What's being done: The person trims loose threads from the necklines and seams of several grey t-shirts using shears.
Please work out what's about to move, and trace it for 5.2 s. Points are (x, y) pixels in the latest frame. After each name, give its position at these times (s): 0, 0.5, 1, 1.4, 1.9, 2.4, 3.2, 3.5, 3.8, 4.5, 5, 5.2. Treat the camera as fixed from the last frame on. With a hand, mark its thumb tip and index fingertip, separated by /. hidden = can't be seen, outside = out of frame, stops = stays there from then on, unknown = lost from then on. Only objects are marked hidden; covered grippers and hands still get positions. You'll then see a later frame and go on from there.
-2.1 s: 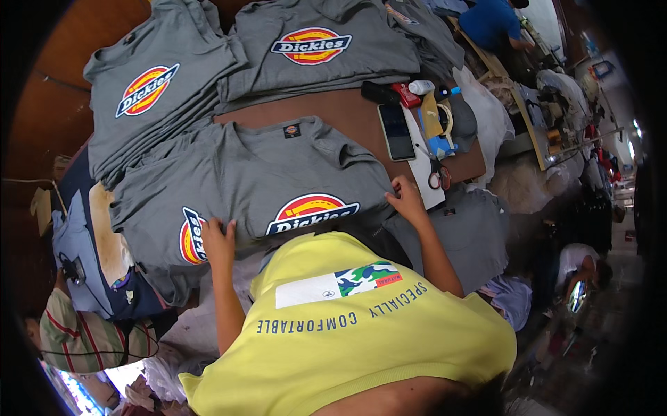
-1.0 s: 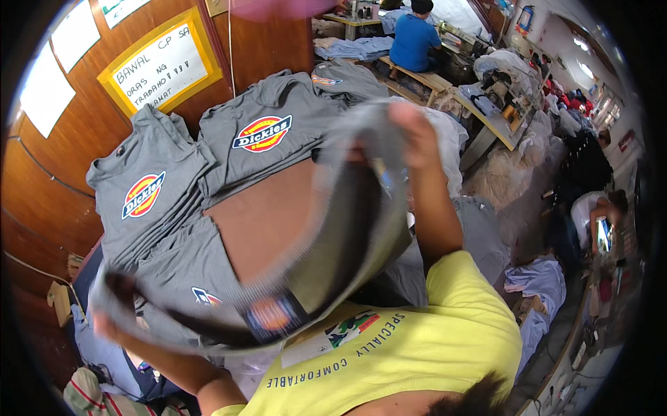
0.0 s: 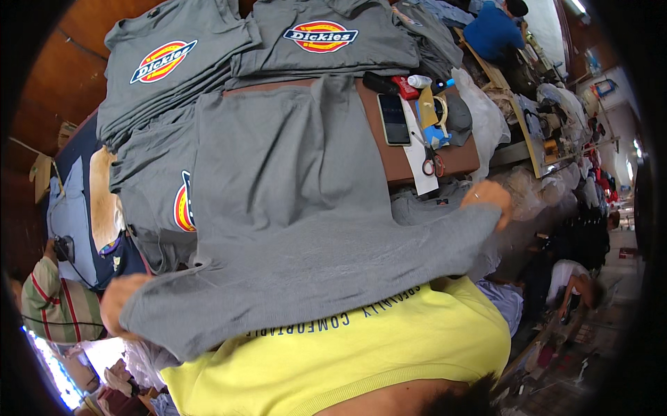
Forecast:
grey Dickies t-shirt: (297, 213) (288, 162) (286, 162) (256, 145) (242, 181) (235, 129) (130, 63) (101, 32) (161, 61) (169, 62) stops
stack of grey t-shirts: (467, 222) (467, 222) (467, 222) (467, 222) (467, 222) (467, 222) (467, 222) (467, 222) (467, 222) (433, 236) (457, 255) (450, 253)
left hand: (137, 327)/(142, 314) (184, 215)/(186, 220) (200, 234)/(197, 231) (89, 180)/(80, 160) (123, 207)/(107, 187) (70, 161)/(58, 131) unknown
right hand: (456, 160)/(442, 158) (391, 172)/(394, 179) (389, 191)/(390, 187) (453, 79)/(438, 60) (368, 222)/(369, 212) (447, 113)/(459, 58) outside outside (259, 68)/(255, 65) (426, 284)/(422, 291) (472, 274)/(465, 267) (487, 257)/(480, 247)

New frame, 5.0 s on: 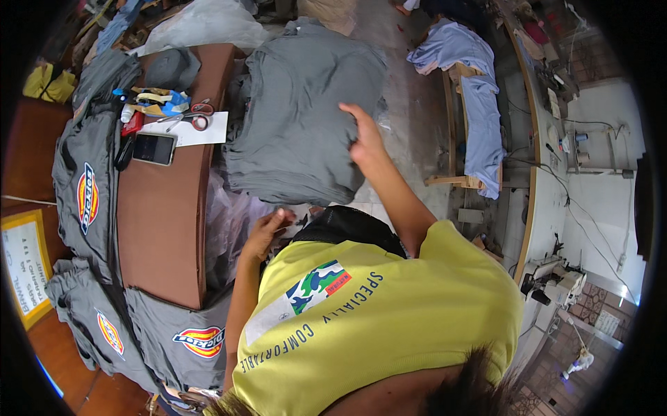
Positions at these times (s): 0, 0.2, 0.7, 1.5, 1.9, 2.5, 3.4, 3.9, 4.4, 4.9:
stack of grey t-shirts: (302, 120) (298, 129) (304, 125) (90, 270) (157, 268) (148, 272) (134, 253) stops
left hand: (282, 214)/(289, 214) (282, 184)/(300, 179) (304, 186)/(315, 171) (115, 369)/(108, 356) (199, 356)/(196, 355) (162, 319)/(148, 325) (158, 262)/(147, 261) stops
right hand: (341, 106)/(333, 106) (308, 88)/(296, 90) (386, 95)/(364, 95) (52, 192)/(47, 187) (199, 203)/(198, 187) (162, 211)/(145, 195) (178, 164)/(168, 153) (165, 150)/(162, 142) (147, 130)/(147, 129) (148, 135)/(148, 131)

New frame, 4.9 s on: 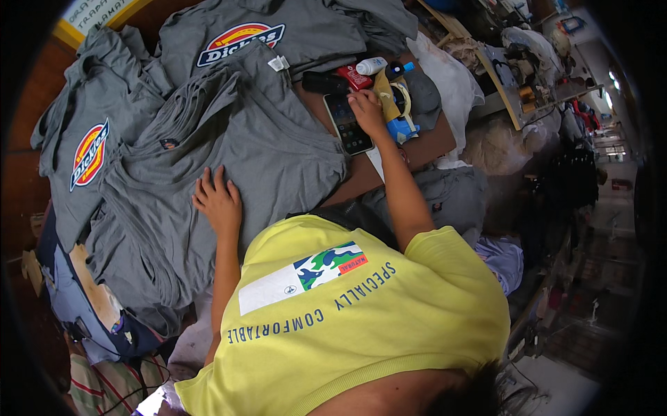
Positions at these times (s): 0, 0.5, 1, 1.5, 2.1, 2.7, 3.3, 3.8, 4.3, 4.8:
stack of grey t-shirts: (229, 156) (229, 156) (229, 156) (233, 160) (214, 170) (206, 177) (205, 174) (206, 172) (206, 174) (201, 177)
left hand: (229, 184)/(219, 168) (229, 183)/(220, 168) (229, 167)/(220, 149) (234, 113)/(230, 97) (242, 142)/(234, 134) (236, 175)/(235, 168) (233, 178)/(229, 175) (231, 178)/(231, 172) (237, 181)/(232, 175) (230, 174)/(232, 169)
right hand: (350, 102)/(351, 96) (337, 114)/(338, 105) (342, 105)/(345, 90) (345, 100)/(339, 90) (238, 100)/(232, 88) (220, 88)/(216, 76) (214, 101)/(204, 91) (217, 118)/(214, 109) (213, 90)/(204, 80) (219, 147)/(223, 134)

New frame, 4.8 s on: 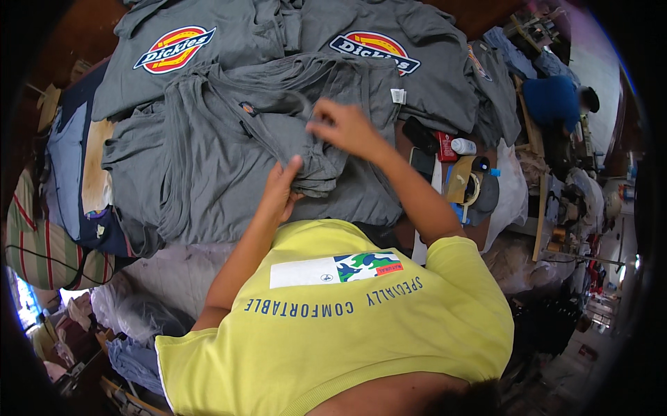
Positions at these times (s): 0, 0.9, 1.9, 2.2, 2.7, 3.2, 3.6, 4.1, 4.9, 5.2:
left hand: (303, 162)/(303, 157) (302, 167)/(296, 156) (300, 167)/(293, 161) (299, 168)/(293, 161) (292, 161)/(268, 148) (312, 103)/(302, 94) (291, 110)/(293, 100) (279, 185)/(280, 169) (285, 172)/(277, 153) (283, 167)/(281, 172)
right hand: (311, 134)/(320, 124) (315, 95)/(315, 80) (347, 67)/(349, 57) (353, 63)/(348, 55) (336, 81)/(336, 71) (328, 108)/(322, 97) (328, 118)/(325, 108) (338, 73)/(345, 62) (312, 98)/(316, 86) (303, 186)/(296, 174)

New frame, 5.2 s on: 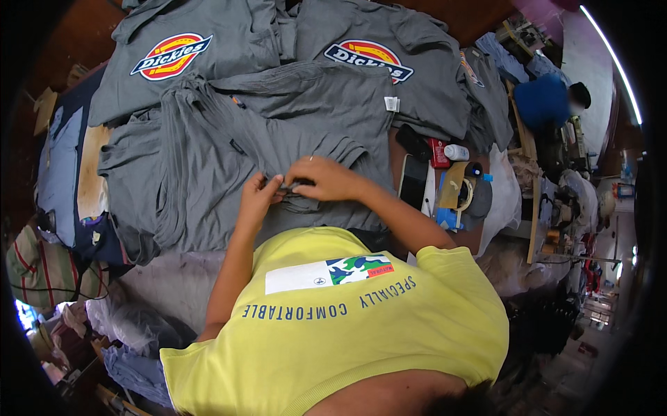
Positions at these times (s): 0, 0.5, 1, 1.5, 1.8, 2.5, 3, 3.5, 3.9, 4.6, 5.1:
left hand: (279, 176)/(278, 181) (277, 186)/(272, 170) (288, 170)/(277, 156) (281, 163)/(278, 154) (283, 179)/(281, 173) (281, 166)/(274, 161) (273, 191)/(276, 178) (279, 180)/(277, 168) (272, 191)/(276, 179) (276, 174)/(273, 164) (292, 197)/(287, 185)
right hand: (300, 195)/(293, 182) (301, 159)/(302, 147) (305, 144)/(304, 132) (300, 153)/(300, 136) (322, 132)/(319, 124) (314, 163)/(300, 147) (318, 148)/(307, 137) (312, 144)/(314, 124) (316, 140)/(319, 123) (301, 167)/(303, 142) (308, 144)/(313, 124)

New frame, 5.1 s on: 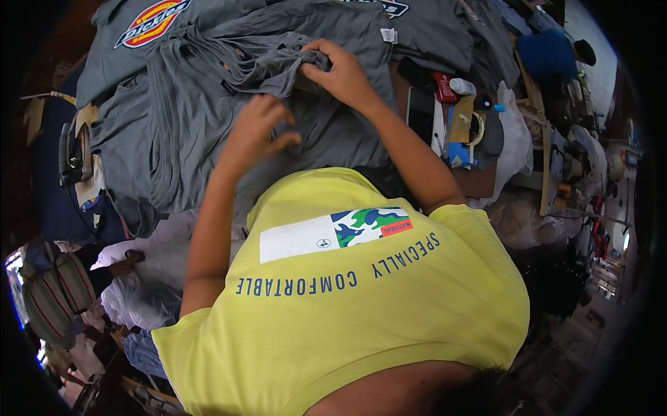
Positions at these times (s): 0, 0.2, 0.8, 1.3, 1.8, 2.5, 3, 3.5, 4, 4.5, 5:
stack of grey t-shirts: (266, 99) (266, 103) (283, 88) stops
smartphone: (421, 115) (421, 115) (421, 115) (415, 104) (410, 96) (419, 93) stops
black case: (416, 75) (416, 75) (416, 75) (416, 75) (416, 75) (435, 76) (484, 171) stops
red-handled scissors: hidden hidden (468, 174) (468, 174) (468, 174) (468, 174) (468, 174) (466, 170) (455, 170) (423, 174) (423, 174)
clear ballpoint pen: hidden hidden hidden hidden hidden hidden (436, 145) (436, 145) (432, 152) (427, 160) (420, 216)
left hand: (288, 132)/(282, 120) (274, 136)/(273, 126) (274, 134)/(269, 105) (274, 135)/(268, 104) (273, 134)/(269, 103) (274, 135)/(268, 104) (276, 135)/(267, 103) (270, 133)/(266, 103) (269, 132)/(267, 103) (261, 147)/(274, 103) (379, 196)/(380, 182)
right hand: (301, 73)/(304, 54) (298, 86)/(299, 66) (403, 125)/(405, 116) (407, 138)/(422, 136) (420, 127)/(420, 111) (434, 96)/(456, 79) (472, 174)/(491, 184) (440, 173)/(473, 163) (438, 176)/(457, 167) (437, 175)/(440, 165) (391, 198)/(401, 196)

